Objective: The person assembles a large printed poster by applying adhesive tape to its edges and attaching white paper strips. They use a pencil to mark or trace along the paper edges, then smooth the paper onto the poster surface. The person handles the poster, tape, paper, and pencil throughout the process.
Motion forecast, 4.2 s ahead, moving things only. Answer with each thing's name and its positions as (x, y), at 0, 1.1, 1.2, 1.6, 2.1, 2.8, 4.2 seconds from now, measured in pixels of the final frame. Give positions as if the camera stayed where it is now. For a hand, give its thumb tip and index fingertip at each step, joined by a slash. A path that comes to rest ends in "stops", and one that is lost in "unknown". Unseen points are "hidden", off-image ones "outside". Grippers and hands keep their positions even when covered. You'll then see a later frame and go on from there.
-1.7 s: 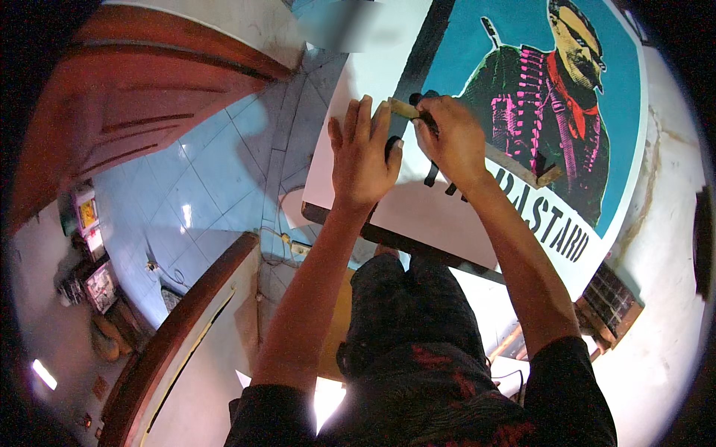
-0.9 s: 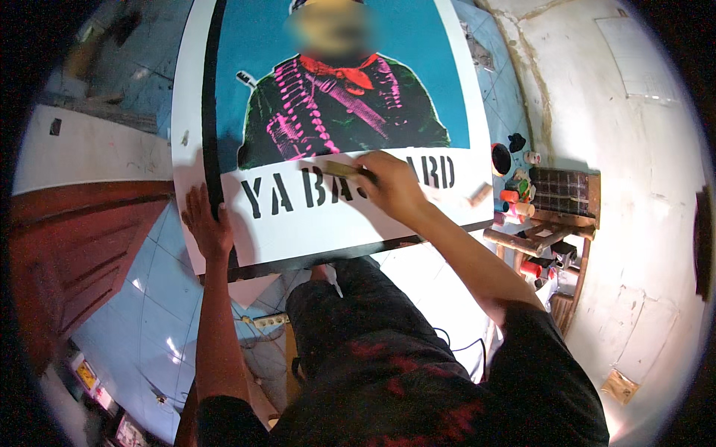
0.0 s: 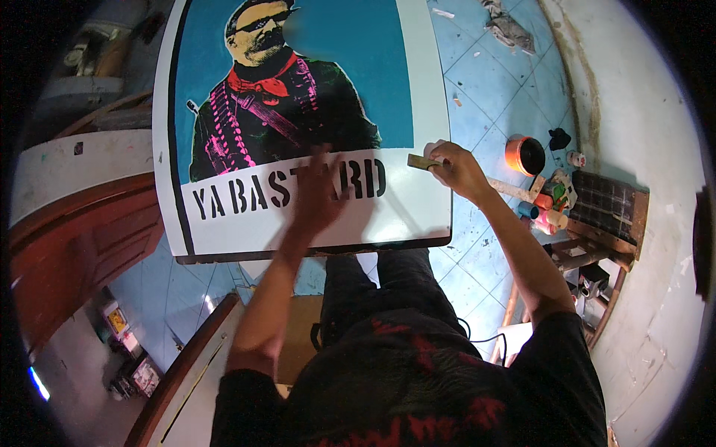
metal L-shaped ruler: (492, 183) (481, 167) (480, 166) (479, 155) stops
left hand: (349, 188)/(340, 153) (402, 182)/(403, 154) stops
right hand: (434, 167)/(433, 158) (426, 162)/(423, 150) stops

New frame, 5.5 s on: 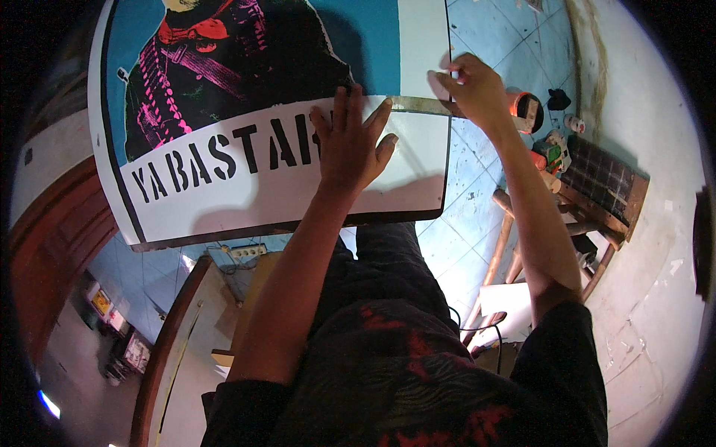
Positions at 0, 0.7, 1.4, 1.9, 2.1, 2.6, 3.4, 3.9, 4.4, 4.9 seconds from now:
metal L-shaped ruler: (453, 108) (455, 109) (465, 112) (447, 108) (452, 109) (458, 109) (296, 201) (317, 220) (434, 304) (411, 387)
short pencil: (455, 74) (478, 77) hidden hidden hidden hidden hidden hidden hidden hidden
left hand: (390, 137)/(387, 101) (387, 137)/(385, 100) (388, 136)/(386, 99) (390, 135)/(387, 101) (390, 135)/(386, 100) (380, 134)/(377, 97) (209, 193)/(225, 186) (232, 194)/(247, 190) (458, 281)/(451, 279) (465, 230)/(459, 219)
right hand: (438, 77)/(451, 76) (445, 83)/(471, 61) (463, 129)/(484, 118) (427, 86)/(443, 87) (449, 105)/(456, 107) (473, 108)/(470, 108) (339, 226)/(336, 212) (383, 243)/(380, 231) (430, 328)/(423, 321) (378, 392)/(379, 388)

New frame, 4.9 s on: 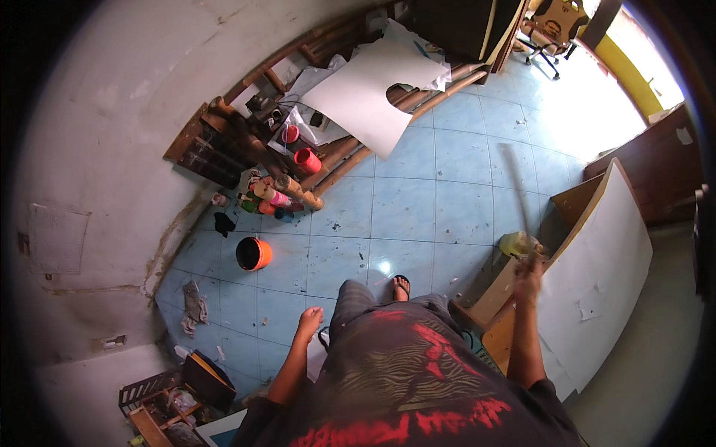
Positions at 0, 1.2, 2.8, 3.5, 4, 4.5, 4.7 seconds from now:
metal L-shaped ruler: (519, 201) (580, 288) hidden hidden hidden hidden hidden
left hand: (322, 308)/(322, 310) (362, 170)/(361, 170) (427, 142)/(425, 149) (477, 127)/(474, 136) (485, 138)/(482, 144) (488, 131)/(489, 139) (494, 134)/(494, 145)
right hand: (539, 254)/(534, 255) (529, 343)/(521, 344) (449, 50)/(450, 52) (397, 28)/(394, 29) (391, 38)/(389, 37) (344, 68)/(341, 68) (346, 52)/(342, 52)

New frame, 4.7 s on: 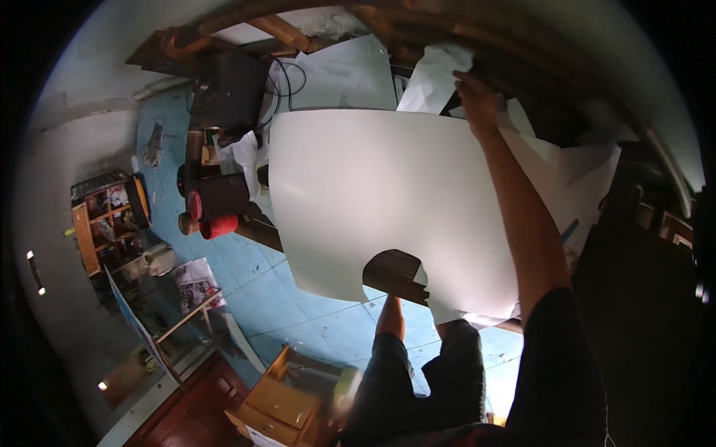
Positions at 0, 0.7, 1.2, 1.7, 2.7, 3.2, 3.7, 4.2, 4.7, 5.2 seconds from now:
white paper piece: (432, 80) outside outside outside outside outside outside outside outside (201, 425)
crumpled white paper strip: hidden hidden hidden hidden hidden hidden hidden (238, 428) (309, 220) hidden
left hand: (339, 419)/(336, 412) (486, 296)/(455, 259) (365, 415)/(377, 412) outside outside outside outside (171, 391)/(163, 377) (344, 210)/(326, 184) (219, 390)/(210, 375)
right hand: (457, 87)/(457, 76) (654, 386)/(660, 376) (629, 426)/(629, 425) outside outside outside outside (343, 207)/(380, 170) (519, 288)/(513, 248) (194, 382)/(188, 364)

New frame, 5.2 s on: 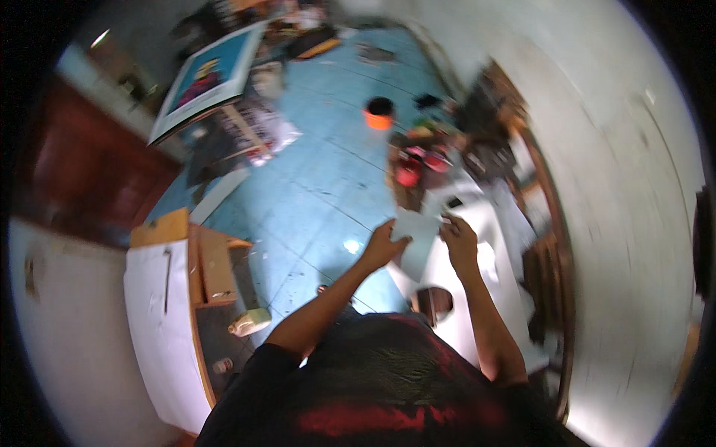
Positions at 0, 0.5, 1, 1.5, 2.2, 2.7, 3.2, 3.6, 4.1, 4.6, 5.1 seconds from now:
white paper piece: (416, 242) (264, 226) (220, 176) (199, 137) (184, 123) (181, 118) (174, 123) stops
left hand: (406, 240)/(403, 226) (253, 221)/(257, 219) (206, 178)/(208, 178) (188, 149)/(189, 151) (175, 131)/(175, 130) (174, 125)/(173, 123) (168, 127)/(168, 124) stops
right hand: (439, 227)/(438, 217) (268, 220)/(269, 205) (227, 168)/(223, 162) (201, 126)/(201, 124) (188, 115)/(189, 113) (185, 109)/(187, 109) (180, 114)/(183, 113) (181, 120)/(183, 119) stops

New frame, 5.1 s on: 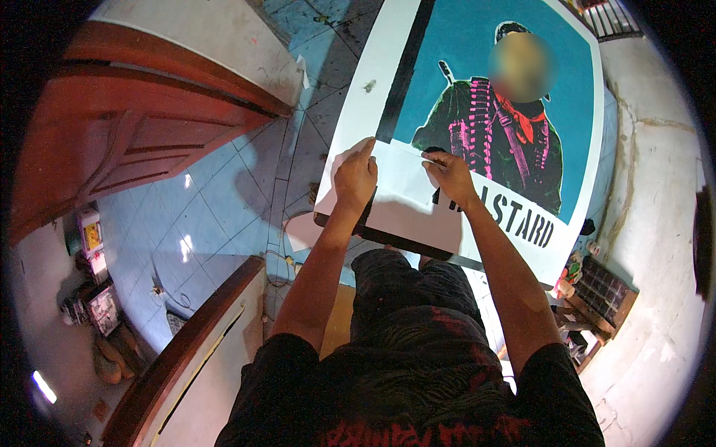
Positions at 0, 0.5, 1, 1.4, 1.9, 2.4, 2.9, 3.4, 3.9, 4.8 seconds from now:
white paper piece: (401, 179) (401, 180) (401, 182) (401, 183) (401, 185) (407, 189) (488, 240) (542, 295) (567, 317) (539, 288)
short pencil: (431, 160) (432, 160) (430, 161) (401, 144) (399, 142) (406, 146) hidden hidden hidden hidden
left hand: (371, 161)/(372, 142) (373, 158)/(373, 141) (383, 161)/(374, 143) (385, 162)/(374, 143) (385, 162)/(376, 143) (377, 154)/(362, 133) (484, 215)/(489, 204) (548, 270)/(547, 264) (586, 299)/(581, 291) (559, 240)/(553, 235)
right hand: (426, 164)/(426, 158) (426, 164)/(426, 157) (422, 161)/(425, 152) (394, 147)/(398, 143) (393, 145)/(398, 147) (407, 152)/(412, 154) (507, 222)/(508, 223) (560, 279)/(555, 276) (582, 288)/(574, 288) (553, 280)/(550, 280)

